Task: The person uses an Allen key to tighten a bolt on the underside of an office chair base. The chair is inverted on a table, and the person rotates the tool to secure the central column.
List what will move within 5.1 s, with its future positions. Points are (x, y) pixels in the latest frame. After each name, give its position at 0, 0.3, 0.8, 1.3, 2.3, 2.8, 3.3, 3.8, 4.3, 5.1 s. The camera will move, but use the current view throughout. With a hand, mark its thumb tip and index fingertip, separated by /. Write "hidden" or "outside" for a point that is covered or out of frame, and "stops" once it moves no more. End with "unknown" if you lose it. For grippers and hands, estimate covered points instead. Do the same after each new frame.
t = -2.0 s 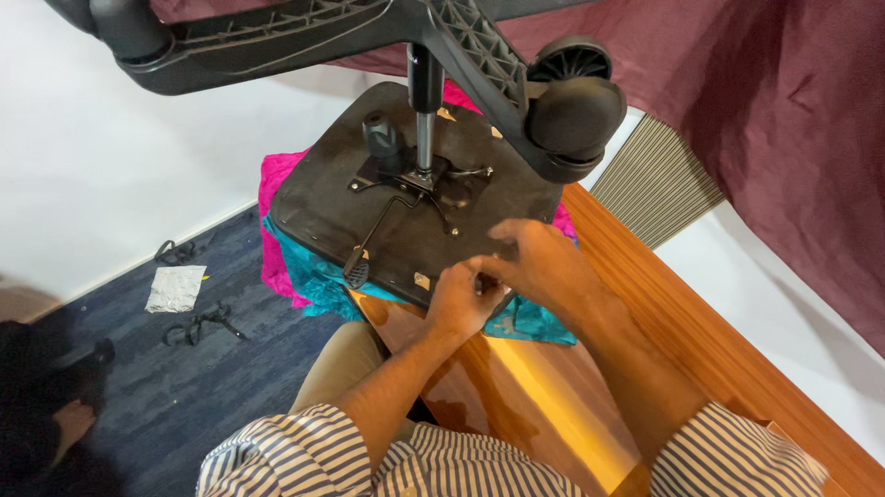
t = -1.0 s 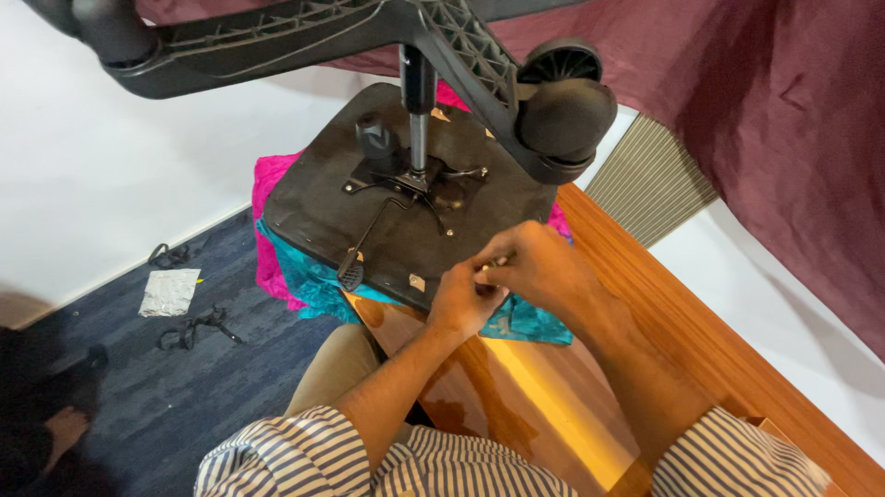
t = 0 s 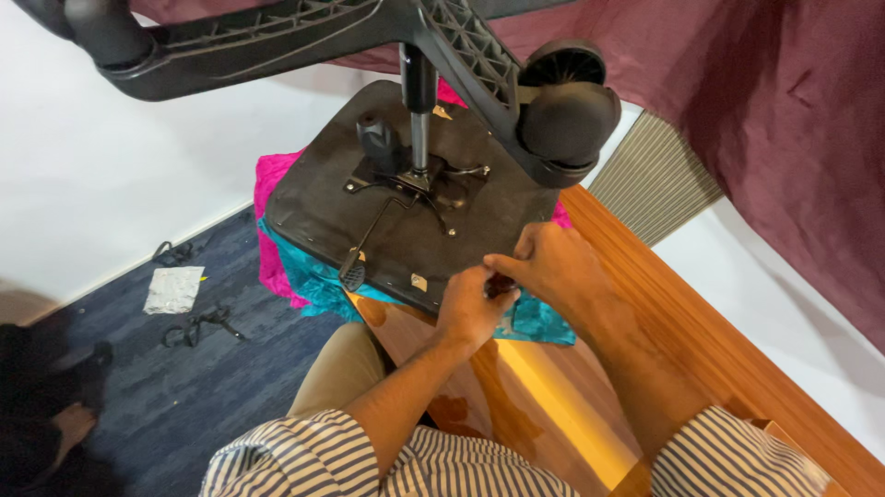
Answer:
left hand: (519, 290)/(513, 277) (515, 288)/(510, 272) (514, 286)/(509, 265) (518, 290)/(508, 276) (501, 284)/(493, 269) (514, 290)/(500, 269) (505, 285)/(503, 264) (511, 283)/(505, 262) stops
right hand: (497, 267)/(529, 269) (511, 278)/(507, 262) (495, 262)/(517, 257) (503, 264)/(517, 266) (511, 282)/(488, 266) (501, 268)/(493, 258) (494, 275)/(475, 266) (496, 266)/(493, 253) (506, 269)/(498, 253) (490, 259)/(521, 266)

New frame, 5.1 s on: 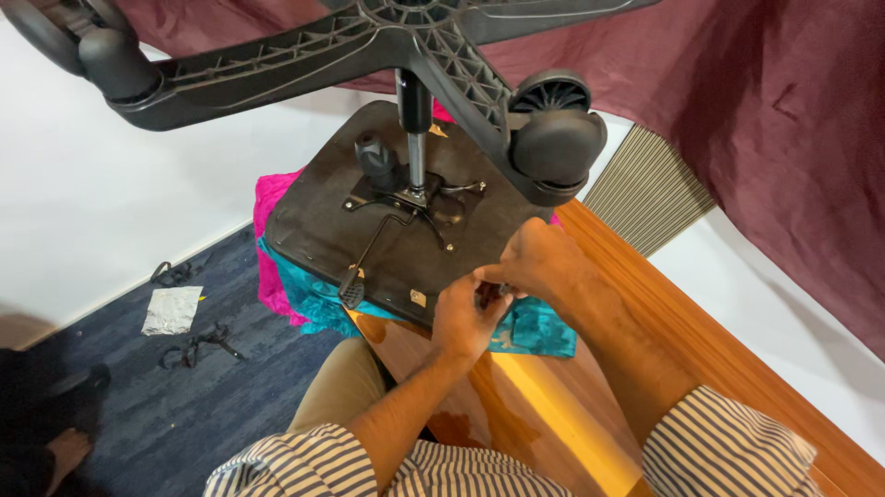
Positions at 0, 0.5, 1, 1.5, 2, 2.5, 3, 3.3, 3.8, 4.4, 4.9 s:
right hand: (485, 275)/(516, 281) (493, 292)/(501, 283) (466, 274)/(515, 304) (489, 289)/(499, 279) (488, 283)/(518, 285) (485, 261)/(519, 295) (504, 293)/(504, 280) (488, 285)/(522, 295) (490, 289)/(497, 271) (501, 294)/(504, 280) (485, 263)/(518, 301)

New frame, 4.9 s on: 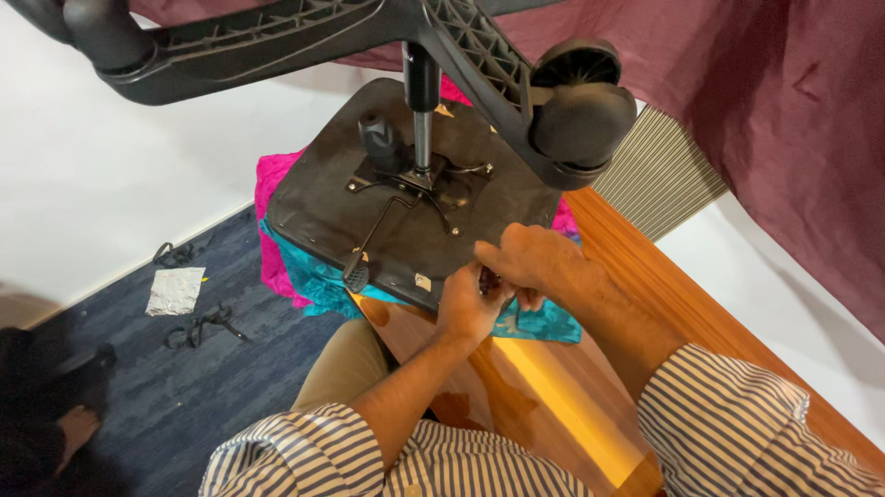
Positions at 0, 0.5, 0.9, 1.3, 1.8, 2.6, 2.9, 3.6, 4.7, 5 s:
right hand: (483, 246)/(517, 284) (505, 281)/(512, 263) (486, 262)/(513, 274) (491, 272)/(516, 267) (474, 271)/(511, 284) (478, 251)/(502, 278) (486, 252)/(511, 272) (482, 251)/(507, 267) (492, 255)/(503, 238) (490, 274)/(479, 257)

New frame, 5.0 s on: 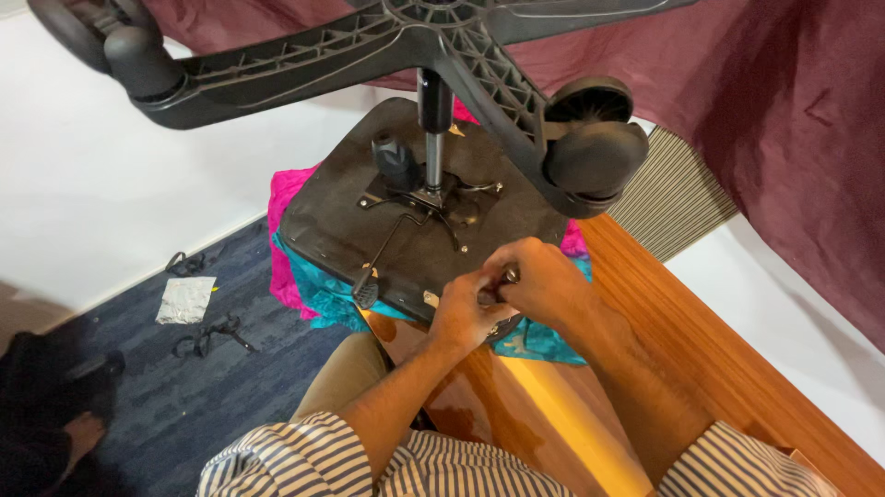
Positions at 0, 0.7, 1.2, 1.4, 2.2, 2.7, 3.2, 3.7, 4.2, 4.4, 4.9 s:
left hand: (520, 307)/(510, 283) (517, 306)/(508, 282) (516, 305)/(513, 277) (524, 307)/(508, 292) (527, 300)/(513, 284) (530, 306)/(518, 289) (525, 312)/(513, 301) (525, 306)/(518, 292) stops
right hand: (500, 291)/(489, 273) (499, 295)/(484, 280) (488, 293)/(485, 277) (503, 278)/(518, 281) (505, 281)/(521, 273) (513, 284)/(535, 275) (513, 294)/(518, 282) (511, 294)/(510, 275) (508, 291)/(525, 279) (503, 285)/(523, 263) (501, 291)/(506, 267)

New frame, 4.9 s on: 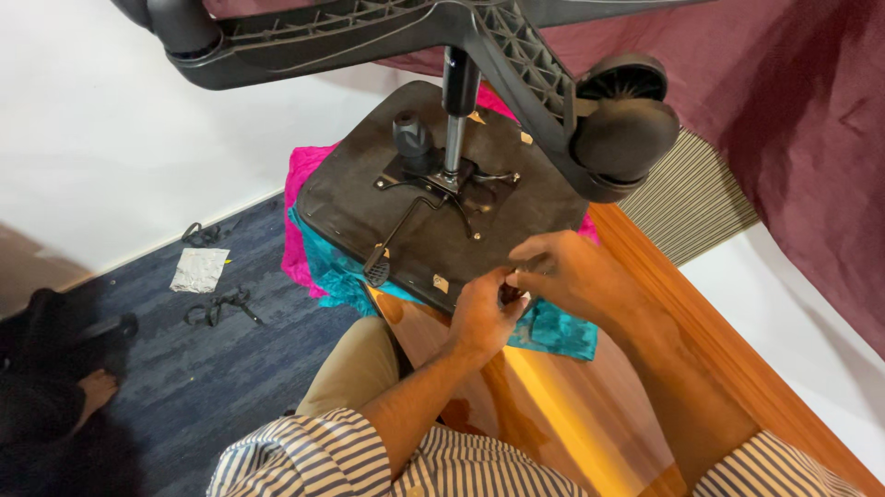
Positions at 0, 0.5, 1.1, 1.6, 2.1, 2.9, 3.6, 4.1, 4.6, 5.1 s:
right hand: (507, 280)/(514, 257) (509, 284)/(510, 265) (506, 285)/(505, 273) (512, 286)/(532, 275) (515, 278)/(532, 271) (516, 284)/(511, 268) (516, 285)/(523, 262) (520, 279)/(533, 264) (504, 276)/(520, 253) (506, 276)/(520, 260)

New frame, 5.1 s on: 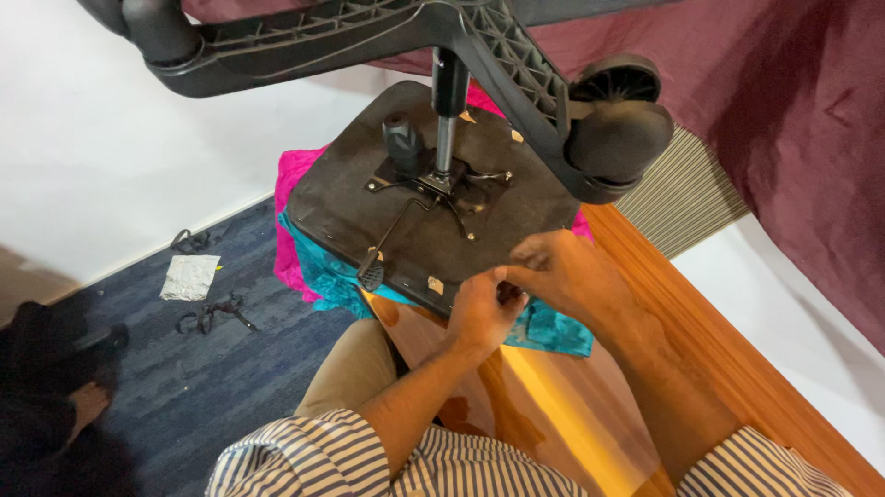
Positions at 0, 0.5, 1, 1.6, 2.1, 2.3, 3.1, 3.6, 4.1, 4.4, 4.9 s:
right hand: (507, 276)/(521, 259) (507, 270)/(544, 280) (535, 288)/(516, 274) (524, 291)/(500, 274) (503, 281)/(502, 268) (504, 273)/(518, 275) (503, 265)/(519, 274) (524, 287)/(519, 262) (509, 282)/(535, 286) (510, 282)/(536, 277) (536, 289)/(517, 271)

